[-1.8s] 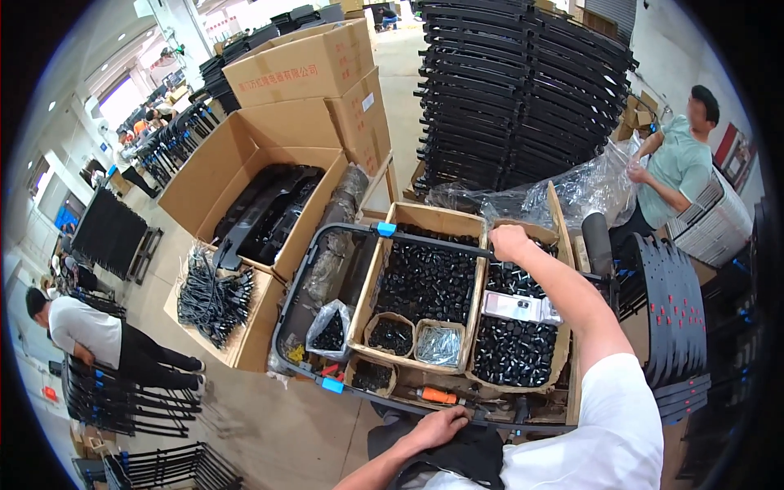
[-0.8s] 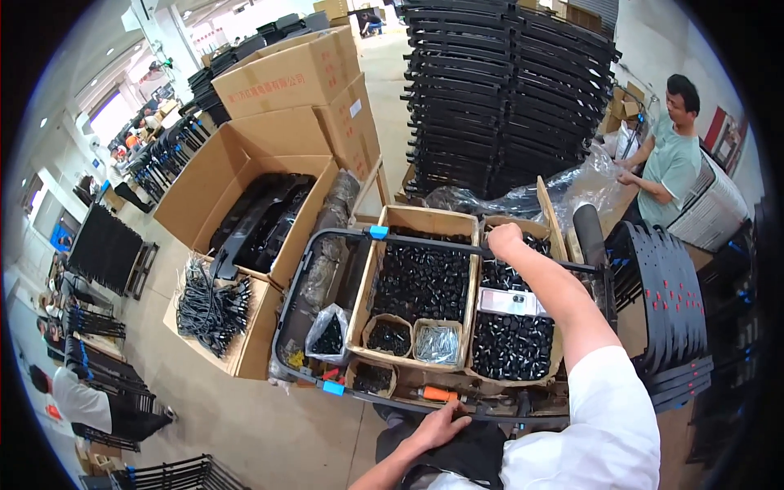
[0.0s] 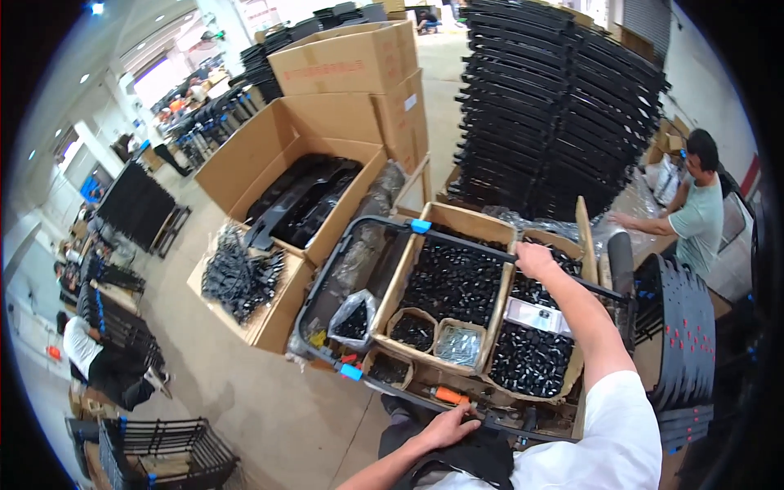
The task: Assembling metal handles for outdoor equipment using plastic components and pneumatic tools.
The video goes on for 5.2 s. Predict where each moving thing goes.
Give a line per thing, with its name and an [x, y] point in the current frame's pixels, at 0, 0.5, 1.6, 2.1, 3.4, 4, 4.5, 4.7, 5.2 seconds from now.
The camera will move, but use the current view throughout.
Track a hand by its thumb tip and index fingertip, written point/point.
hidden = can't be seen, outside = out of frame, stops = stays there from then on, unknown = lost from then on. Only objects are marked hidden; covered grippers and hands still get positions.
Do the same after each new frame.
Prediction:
left hand: [479, 424]/[474, 415] [480, 422]/[471, 413] [474, 422]/[481, 412] [478, 423]/[480, 415] [475, 424]/[483, 411] [431, 410]/[438, 393] [303, 331]/[302, 323] [257, 298]/[257, 294] [256, 254]/[246, 256]
right hand: [520, 263]/[523, 253] [503, 295]/[508, 283] [478, 425]/[494, 423] [478, 429]/[496, 422] [473, 424]/[495, 427] [471, 420]/[487, 415] [481, 417]/[492, 408] [482, 416]/[500, 411] [486, 438]/[507, 426]

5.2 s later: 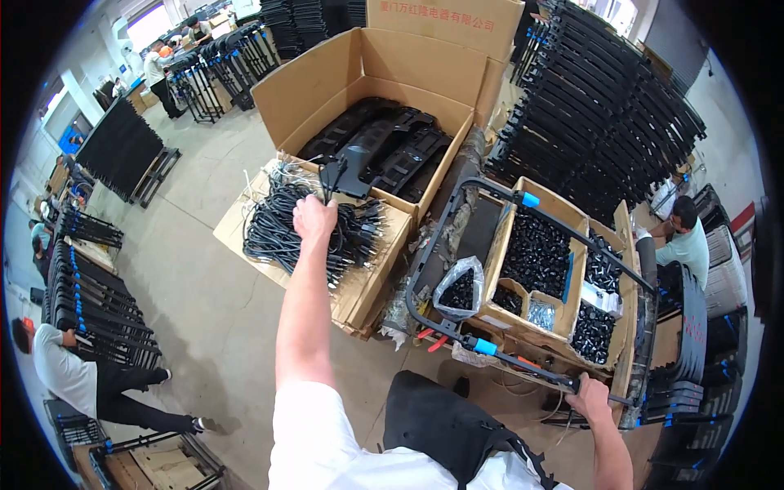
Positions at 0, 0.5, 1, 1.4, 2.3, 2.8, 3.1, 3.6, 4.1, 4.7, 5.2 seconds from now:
bundled black power cord: [325, 190] [360, 219] [264, 233] [265, 230] [182, 290] [423, 439] [426, 403] [434, 324] [431, 325] [419, 353] [398, 369]
left hand: [334, 201]/[315, 203] [357, 234]/[351, 222] [242, 230]/[238, 229] [243, 233]/[245, 235] unknown
right hand: [571, 399]/[585, 387] [580, 391]/[585, 378] [584, 391]/[586, 384] [584, 394]/[587, 385] [568, 382]/[573, 374] [563, 376]/[574, 370] [561, 392]/[575, 382] [580, 396]/[582, 389] [571, 380]/[575, 381] [570, 392]/[581, 381] [562, 373]/[574, 370]

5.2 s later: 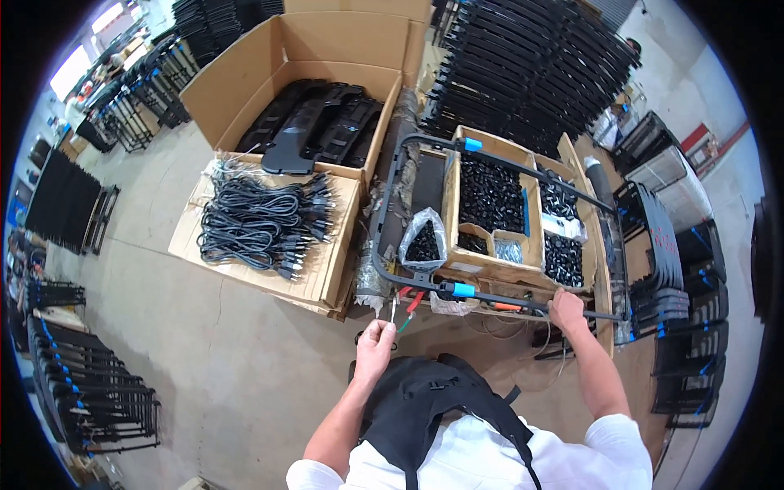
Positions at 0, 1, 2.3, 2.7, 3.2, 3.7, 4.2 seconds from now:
bundled black power cord: [385, 333] [363, 343] [395, 319] [397, 322] [400, 321] [402, 307] [398, 306]
left hand: [389, 325]/[391, 331] [396, 338]/[394, 331] [391, 305]/[397, 304] [393, 302]/[398, 305] [397, 300]/[401, 305] [387, 303]/[389, 304] [390, 303]/[392, 296]
right hand: [545, 301]/[556, 296] [400, 328]/[397, 323] [398, 295]/[388, 297] [401, 296]/[391, 301] [401, 301]/[394, 309] [433, 304]/[426, 310] [392, 277]/[393, 285]

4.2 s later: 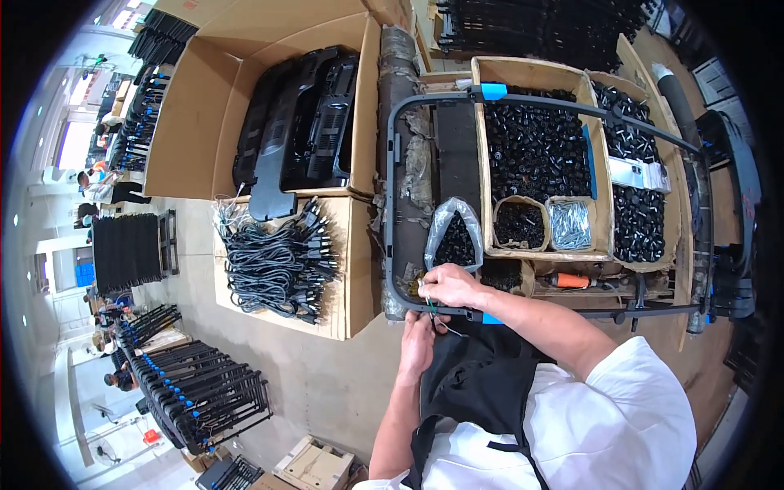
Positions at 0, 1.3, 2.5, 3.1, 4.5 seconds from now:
bundled black power cord: [434, 318] [435, 292] [443, 308] [438, 305] [433, 320]
small black plastic cord clip: hidden hidden hidden [455, 223] [429, 321]
left hand: [425, 316]/[428, 305] [435, 307]/[443, 310] [438, 308]/[442, 310] [441, 306]/[444, 306] [439, 303]/[440, 300]
right hand: [422, 291]/[428, 293] [434, 238]/[443, 257] [463, 244]/[464, 241] [466, 230]/[464, 223] [433, 326]/[431, 321]

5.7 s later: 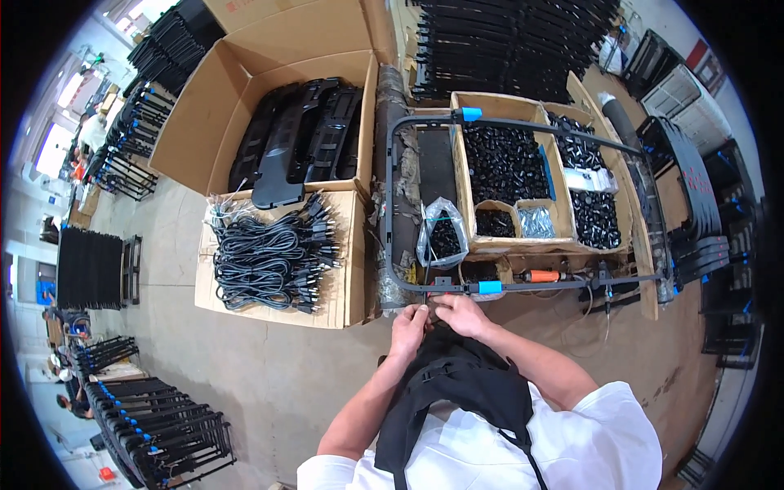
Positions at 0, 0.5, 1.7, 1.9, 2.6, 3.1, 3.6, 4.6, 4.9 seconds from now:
bundled black power cord: [431, 314] [417, 316] [424, 310] [424, 309] [410, 319] [420, 324] [428, 324] stops
red-handled pliers: [436, 292] hidden hidden hidden [442, 290] [450, 297] [448, 328] [471, 338] [447, 328]
small black plastic cord clip: [431, 306] [415, 306] [425, 305] [425, 304] [411, 319] [421, 316] [427, 307] [420, 305] [419, 305]
right hand: [437, 309]/[433, 304] [425, 308]/[423, 303] [430, 303]/[423, 300] [428, 303]/[425, 299] [431, 290]/[448, 280] [444, 308]/[450, 307] [447, 343]/[455, 325] [468, 341]/[454, 324] [444, 349]/[440, 343]

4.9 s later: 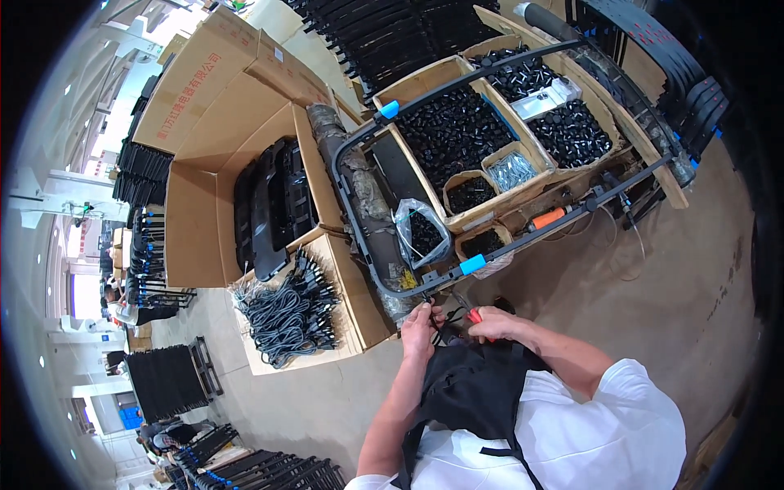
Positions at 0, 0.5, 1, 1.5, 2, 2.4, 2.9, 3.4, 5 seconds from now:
bundled black power cord: [446, 318] [441, 314] [446, 309] [451, 308] [438, 321] [430, 320] [425, 318] [425, 318] [432, 301]
red-handled pliers: [470, 312] [451, 317] [446, 320] [451, 323] [449, 321] [437, 321] [435, 318] [441, 317] [474, 284]
left hand: [425, 305]/[432, 301] [428, 304]/[435, 304] [426, 305]/[432, 303] [427, 305]/[433, 301] [415, 298]/[421, 299] [422, 269]/[410, 269] [422, 261]/[415, 264] [423, 259]/[416, 263] [402, 257]/[396, 253]
right hand: [471, 335]/[469, 329] [464, 331]/[458, 307] [465, 339]/[454, 298] [470, 342]/[454, 295] [460, 341]/[448, 300] [446, 341]/[439, 305] [438, 335]/[437, 305] [443, 341]/[442, 298] [460, 304]/[464, 299]

